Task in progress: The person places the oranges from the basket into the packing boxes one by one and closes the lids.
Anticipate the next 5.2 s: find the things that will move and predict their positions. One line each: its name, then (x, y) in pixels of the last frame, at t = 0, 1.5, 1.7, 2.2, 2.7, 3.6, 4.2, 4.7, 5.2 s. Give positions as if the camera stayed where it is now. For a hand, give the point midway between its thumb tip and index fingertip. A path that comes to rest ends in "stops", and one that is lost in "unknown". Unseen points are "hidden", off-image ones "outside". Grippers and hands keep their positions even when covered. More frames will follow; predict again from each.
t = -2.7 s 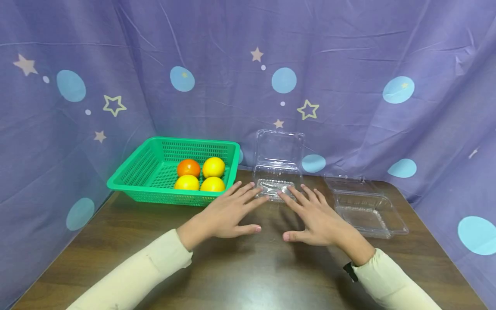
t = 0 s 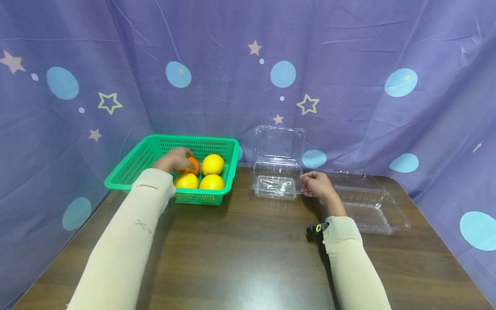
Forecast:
dark orange fruit: (190, 166) (198, 148) (203, 146) (220, 144) (242, 145) (269, 166) (272, 175) stops
left hand: (189, 161) (197, 148) (203, 145) (220, 142) (243, 144) (269, 166) (272, 178) (272, 180) (272, 174)

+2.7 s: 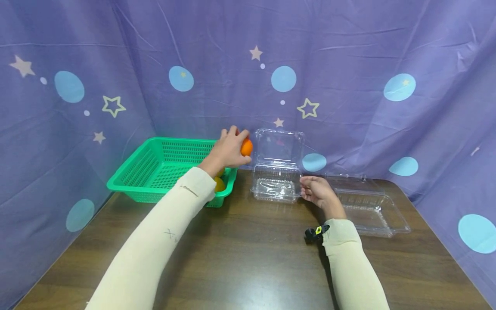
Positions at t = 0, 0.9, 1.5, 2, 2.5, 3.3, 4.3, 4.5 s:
dark orange fruit: (243, 147) (269, 168) (272, 178) (273, 179) (274, 178) (281, 180) stops
left hand: (244, 147) (269, 169) (272, 181) (272, 182) (272, 176) (246, 157) (217, 160) (217, 163)

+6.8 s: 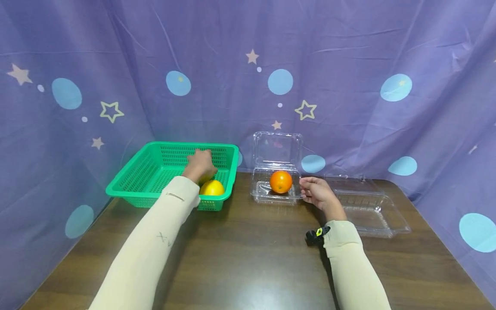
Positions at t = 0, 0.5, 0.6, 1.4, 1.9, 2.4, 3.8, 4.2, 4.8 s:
yellow orange fruit: (212, 169) (210, 171) (211, 171) (212, 166) (217, 158) (236, 153) (268, 175) (270, 179) (270, 182)
left hand: (206, 162) (207, 166) (208, 167) (213, 165) (219, 155) (239, 149) (270, 172) (272, 175) (270, 179)

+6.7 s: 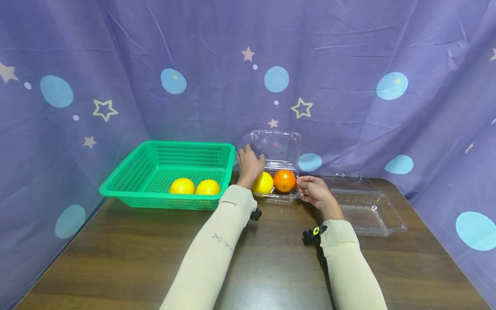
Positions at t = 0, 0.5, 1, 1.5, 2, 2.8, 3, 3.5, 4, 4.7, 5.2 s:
left hand: (249, 149) (250, 151) (249, 144) (247, 150) (249, 148) (251, 149) (251, 153) (250, 161) (248, 173) (246, 186) (247, 191)
right hand: (291, 181) (291, 181) (291, 181) (291, 181) (291, 182) (291, 182) (295, 176) (300, 163) (294, 178) (290, 194) (291, 199)

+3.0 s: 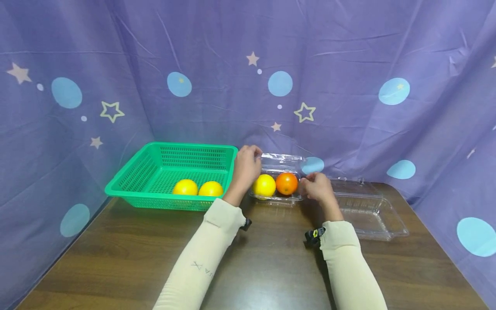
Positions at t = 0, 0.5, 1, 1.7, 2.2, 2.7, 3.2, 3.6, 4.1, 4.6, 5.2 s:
left hand: (254, 155) (253, 163) (252, 175) (249, 188) (250, 193) (253, 192) stops
right hand: (298, 179) (302, 166) (297, 180) (293, 196) (294, 201) (293, 198) (293, 199) (294, 198) (294, 199) (294, 199) (289, 197)

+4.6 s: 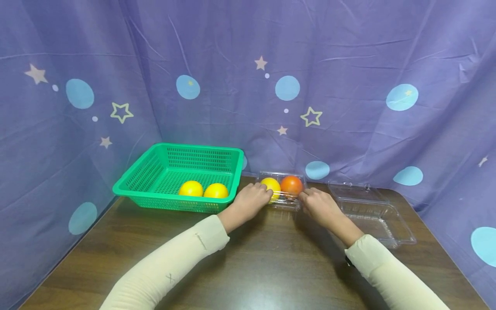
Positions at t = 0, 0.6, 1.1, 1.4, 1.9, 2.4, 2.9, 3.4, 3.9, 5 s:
dark orange fruit: (291, 187) (291, 187) (290, 185) (290, 185) (290, 180) stops
yellow orange fruit: (270, 189) (270, 189) (271, 188) (271, 187) (271, 182) stops
clear plastic clamshell box: (281, 189) (281, 189) (280, 188) (280, 187) (281, 182) stops
left hand: (258, 196) (260, 196) (266, 191) (265, 190) (265, 185) (266, 182) stops
right hand: (299, 203) (294, 201) (287, 194) (286, 194) (286, 188) (287, 185) (287, 184) (291, 182) (307, 186) (374, 192)

